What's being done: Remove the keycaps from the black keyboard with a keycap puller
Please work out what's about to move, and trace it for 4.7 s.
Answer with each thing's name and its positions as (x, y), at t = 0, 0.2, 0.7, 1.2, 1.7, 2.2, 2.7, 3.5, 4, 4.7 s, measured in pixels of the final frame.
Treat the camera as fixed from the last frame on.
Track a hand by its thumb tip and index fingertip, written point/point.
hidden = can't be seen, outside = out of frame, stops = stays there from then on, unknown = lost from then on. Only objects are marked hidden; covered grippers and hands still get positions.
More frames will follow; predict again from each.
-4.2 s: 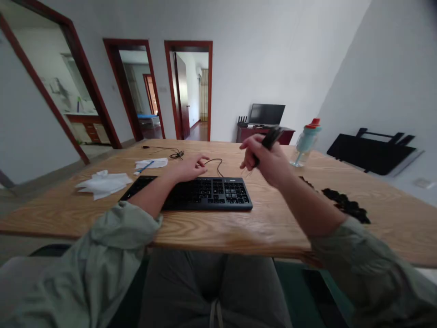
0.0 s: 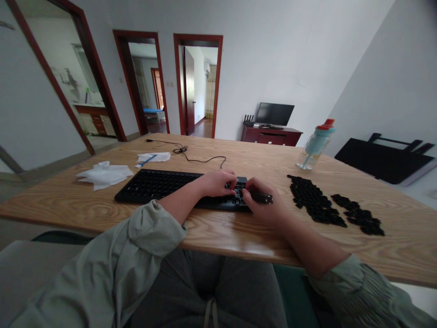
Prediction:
black keycap puller: (257, 196) (255, 201) (258, 191) (249, 184) (243, 168) (242, 167) (240, 166) (234, 162) (235, 163) (238, 165)
left hand: (234, 193)/(231, 191) (234, 194)/(231, 191) (232, 193)/(231, 191) (232, 191)/(233, 192) (232, 192)/(232, 186) (235, 189)/(235, 181) (236, 187)/(234, 188) stops
right hand: (244, 192)/(247, 194) (242, 197)/(245, 198) (243, 185)/(246, 190) (236, 184)/(242, 187) (236, 170)/(240, 175) (231, 155)/(236, 165) (230, 149)/(236, 165) (227, 145)/(232, 158) (224, 147)/(233, 163) (226, 149)/(236, 166)

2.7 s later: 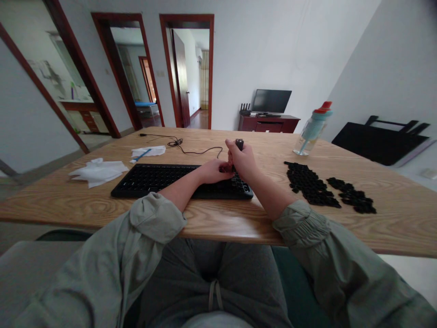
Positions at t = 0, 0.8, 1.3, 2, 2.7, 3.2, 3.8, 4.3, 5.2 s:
black keycap puller: (236, 155) (230, 152) (231, 152) (234, 154) (242, 158) (246, 160) (240, 157) (249, 167) (238, 147)
left hand: (233, 176)/(232, 177) (236, 177)/(234, 176) (237, 178)/(233, 178) (237, 178)/(233, 176) (234, 183)/(234, 180) (227, 182)/(236, 182) (231, 179)/(233, 178) (232, 177)/(232, 176) (226, 172)/(228, 170)
right hand: (225, 138)/(232, 154) (222, 134)/(228, 148) (218, 136)/(229, 152) (221, 138)/(232, 155) (234, 139)/(237, 156) (240, 141)/(241, 159) (224, 151)/(231, 158) (235, 177)/(235, 176) (225, 147)/(232, 158)

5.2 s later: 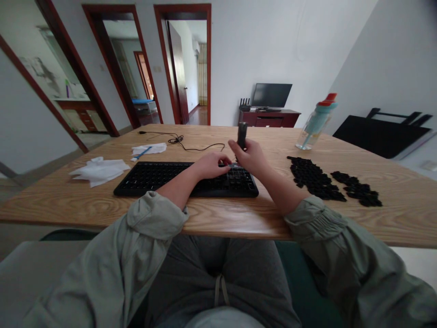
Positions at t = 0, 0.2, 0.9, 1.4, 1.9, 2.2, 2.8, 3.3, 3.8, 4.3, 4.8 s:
black keycap puller: (241, 142) (255, 139) (263, 140) (261, 140) (247, 152) (248, 152) (240, 157) (240, 152) (240, 152) (244, 153) (243, 149)
left hand: (229, 168)/(231, 166) (230, 169)/(232, 168) (237, 176)/(238, 177) (240, 178)/(240, 178) (226, 163)/(228, 165) (233, 173)/(235, 174) (236, 173)/(238, 175) (235, 169)/(235, 170) (236, 169)/(237, 171) (237, 175)/(240, 176) (244, 168)/(241, 170)
right hand: (227, 142)/(235, 154) (242, 136)/(248, 148) (257, 132)/(255, 143) (254, 131)/(253, 145) (238, 148)/(240, 157) (237, 145)/(241, 156) (234, 145)/(238, 157) (236, 140)/(239, 154) (237, 140)/(241, 153) (239, 144)/(240, 154) (241, 142)/(238, 141)

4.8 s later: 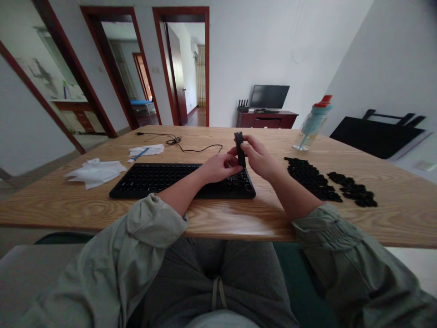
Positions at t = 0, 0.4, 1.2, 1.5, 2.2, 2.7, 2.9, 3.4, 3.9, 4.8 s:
black keycap puller: (240, 150) (232, 153) (243, 151) (247, 149) (254, 160) (258, 164) (259, 164) (260, 166) (264, 183) (255, 200)
left hand: (242, 170)/(239, 171) (240, 171)/(242, 162) (237, 173)/(232, 172) (235, 169)/(231, 166) (233, 178)/(233, 179) (232, 181)/(235, 182) (232, 180)/(236, 181) (232, 181)/(235, 182) (235, 180)/(234, 184) (231, 181)/(228, 178)
right hand: (239, 144)/(235, 143) (231, 157)/(229, 154) (239, 154)/(235, 152) (243, 150)/(240, 149) (244, 159)/(244, 162) (251, 168)/(246, 168) (252, 170)/(246, 169) (254, 173)/(246, 171) (257, 190)/(250, 185) (246, 204)/(243, 203)

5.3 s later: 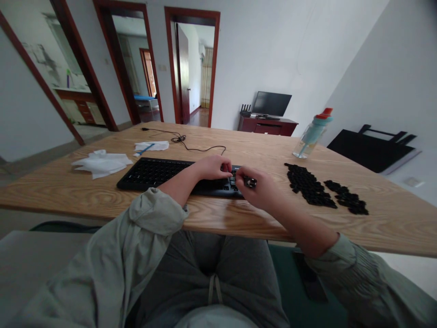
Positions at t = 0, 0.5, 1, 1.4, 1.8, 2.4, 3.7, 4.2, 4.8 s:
black keycap puller: (249, 182) (262, 188) (267, 173) (266, 174) (263, 174) (258, 175) (246, 153) stops
left hand: (230, 176)/(229, 175) (231, 179)/(231, 179) (232, 179)/(233, 179) (231, 180)/(234, 181) (233, 179)/(235, 182) (236, 180)/(238, 182) (232, 179)/(238, 179) (237, 181)/(237, 180) (239, 183)/(236, 181)
right hand: (238, 182)/(238, 185) (248, 185)/(244, 185) (252, 171)/(251, 171) (251, 172)/(251, 169) (248, 170)/(248, 168) (243, 171)/(244, 168) (238, 143)/(238, 161) (238, 142)/(238, 158) (238, 144)/(239, 157)

